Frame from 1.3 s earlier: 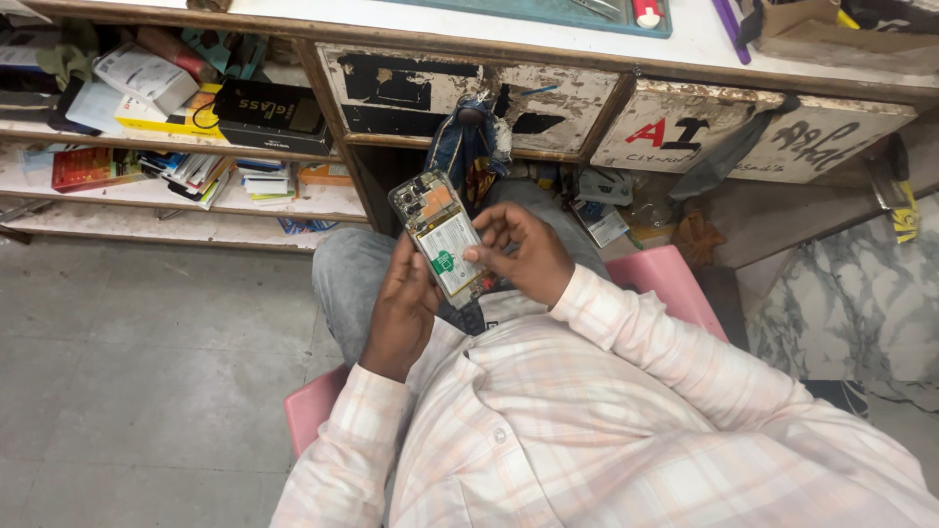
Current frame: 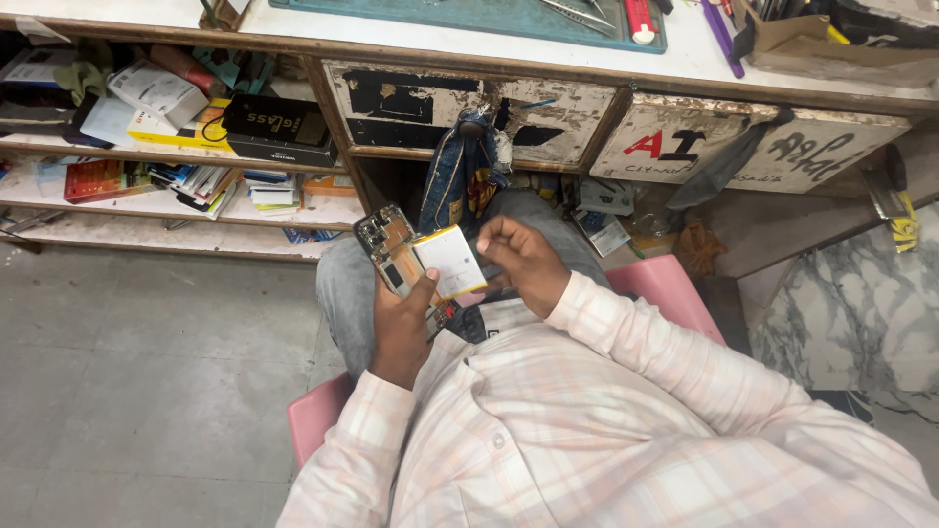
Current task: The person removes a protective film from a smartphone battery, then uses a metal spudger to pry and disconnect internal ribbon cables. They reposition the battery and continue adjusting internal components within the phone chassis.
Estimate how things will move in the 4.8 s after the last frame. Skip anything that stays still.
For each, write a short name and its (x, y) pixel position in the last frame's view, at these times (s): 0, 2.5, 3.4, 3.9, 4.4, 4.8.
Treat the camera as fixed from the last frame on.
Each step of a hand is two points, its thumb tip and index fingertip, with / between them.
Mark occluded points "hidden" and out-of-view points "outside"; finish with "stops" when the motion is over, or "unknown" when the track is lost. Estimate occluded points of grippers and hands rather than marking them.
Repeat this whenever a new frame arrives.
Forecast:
opened smartphone chassis: (402, 268) (203, 225) (390, 320) (403, 296) (401, 295) (421, 293)
white phone battery: (450, 263) hidden (451, 266) (449, 265) (462, 280) (445, 307)
left hand: (435, 273)/(413, 240) (193, 211)/(189, 183) (408, 309)/(398, 278) (450, 294)/(416, 269) (369, 293)/(406, 259) (361, 306)/(418, 266)

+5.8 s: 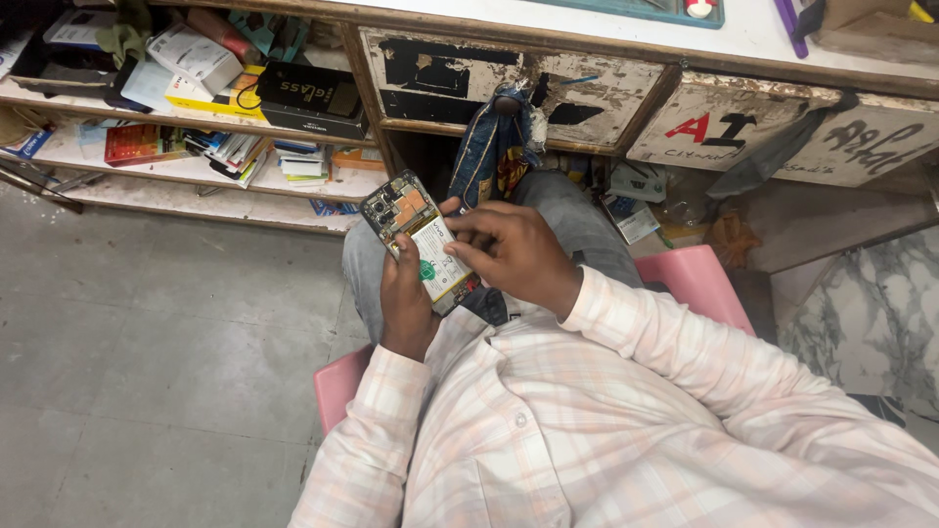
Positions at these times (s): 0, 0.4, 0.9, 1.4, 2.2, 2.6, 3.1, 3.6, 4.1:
opened smartphone chassis: (421, 242) (418, 241) (422, 239) (436, 225) (463, 235) stops
white phone battery: (436, 258) (433, 257) (436, 255) (447, 242) (470, 256) stops
left hand: (394, 236)/(430, 202) (402, 231)/(420, 198) (413, 228)/(431, 204) (426, 227)/(443, 220) (458, 240)/(466, 239) (459, 241)/(468, 237) (455, 241)/(469, 233) (458, 248)/(473, 237) (461, 250)/(470, 233)
right hand: (451, 252)/(450, 228) (450, 251)/(458, 231) (452, 250)/(451, 254) (464, 235)/(463, 234) (475, 224)/(468, 215) stops

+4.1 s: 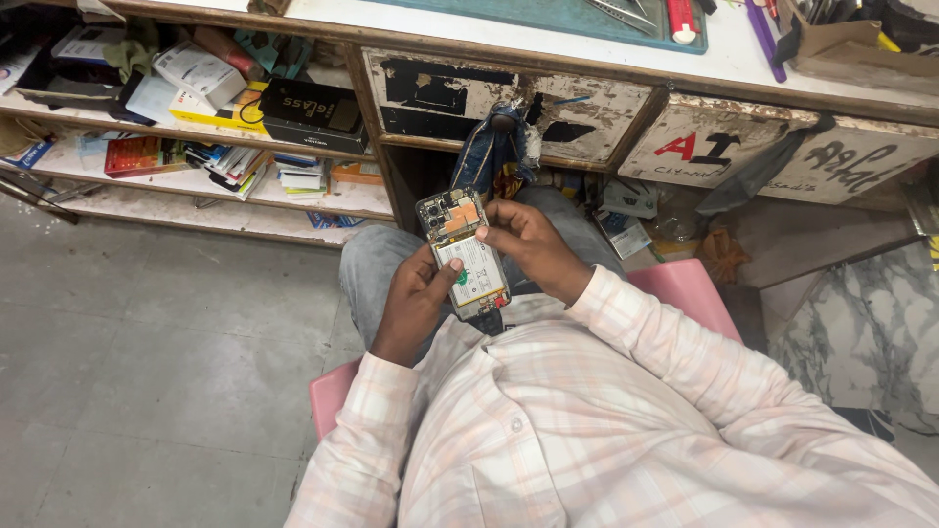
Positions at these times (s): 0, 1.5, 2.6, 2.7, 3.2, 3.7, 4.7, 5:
opened smartphone chassis: (464, 252) (489, 261) stops
white phone battery: (469, 268) (493, 274) stops
left hand: (459, 262)/(468, 246) (456, 261)/(467, 261) (459, 270)/(464, 266) stops
right hand: (478, 233)/(469, 228) (483, 232)/(471, 228) (481, 240)/(467, 228) (481, 240)/(467, 227) (491, 238)/(471, 219) (494, 244)/(471, 218) (484, 251)/(470, 220) (483, 250)/(470, 221)

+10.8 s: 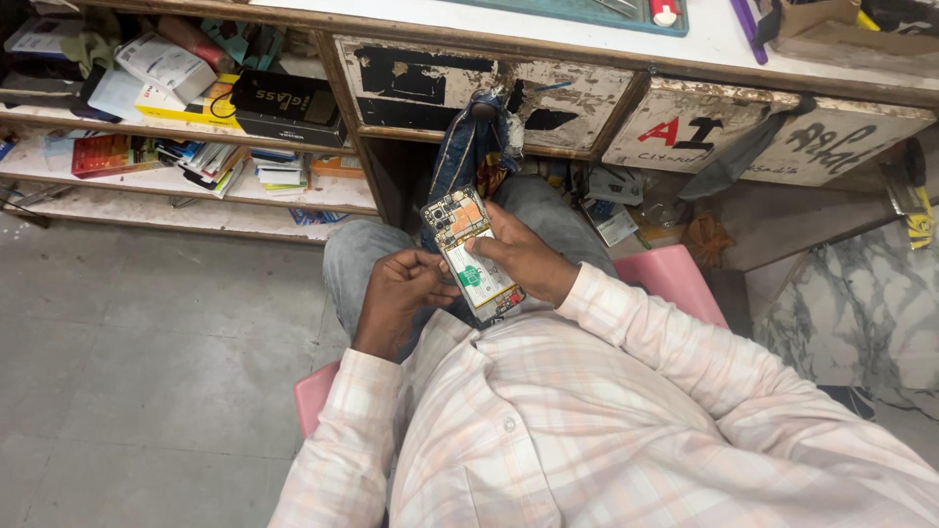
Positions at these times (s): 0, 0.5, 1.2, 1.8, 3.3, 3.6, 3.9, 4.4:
opened smartphone chassis: (472, 254) (472, 248) (450, 241) (418, 244) (435, 244) (439, 233) (433, 232) (429, 244)
white phone battery: (480, 270) (477, 264) (453, 256) hidden (438, 258) (442, 246) (439, 246) (439, 258)
left hand: (441, 265)/(445, 265) (441, 260)/(447, 253) (438, 253)/(425, 225) (371, 236)/(434, 229) (420, 243)/(430, 227) (429, 252)/(411, 217) (430, 246)/(433, 225) (428, 245)/(442, 235)
right hand: (468, 245)/(453, 214) (468, 239)/(456, 209) (460, 245)/(448, 216) (460, 236)/(442, 225) (454, 258)/(447, 226) (458, 251)/(455, 215) stops

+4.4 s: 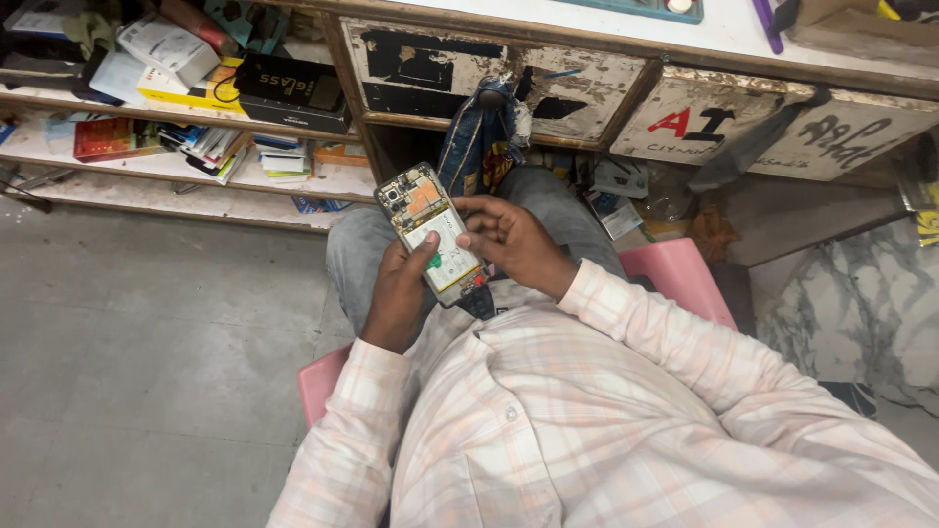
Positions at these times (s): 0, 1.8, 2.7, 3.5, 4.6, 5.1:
opened smartphone chassis: (431, 235) (414, 239) (394, 227) (402, 224) (415, 219) (421, 223)
white phone battery: (442, 249) (425, 254) (410, 235) (419, 235) (429, 231) (433, 234)
small black phone cover piece: hidden hidden (470, 249) (457, 267) stops
left hand: (431, 236)/(445, 226) (410, 234)/(424, 213) (408, 241)/(405, 196) (418, 242)/(389, 194) (430, 248)/(403, 197) (430, 246)/(406, 196)
right hand: (459, 241)/(448, 205) outside (487, 230)/(478, 209) (469, 266)/(456, 259) (468, 259)/(464, 252) (474, 276)/(454, 254)

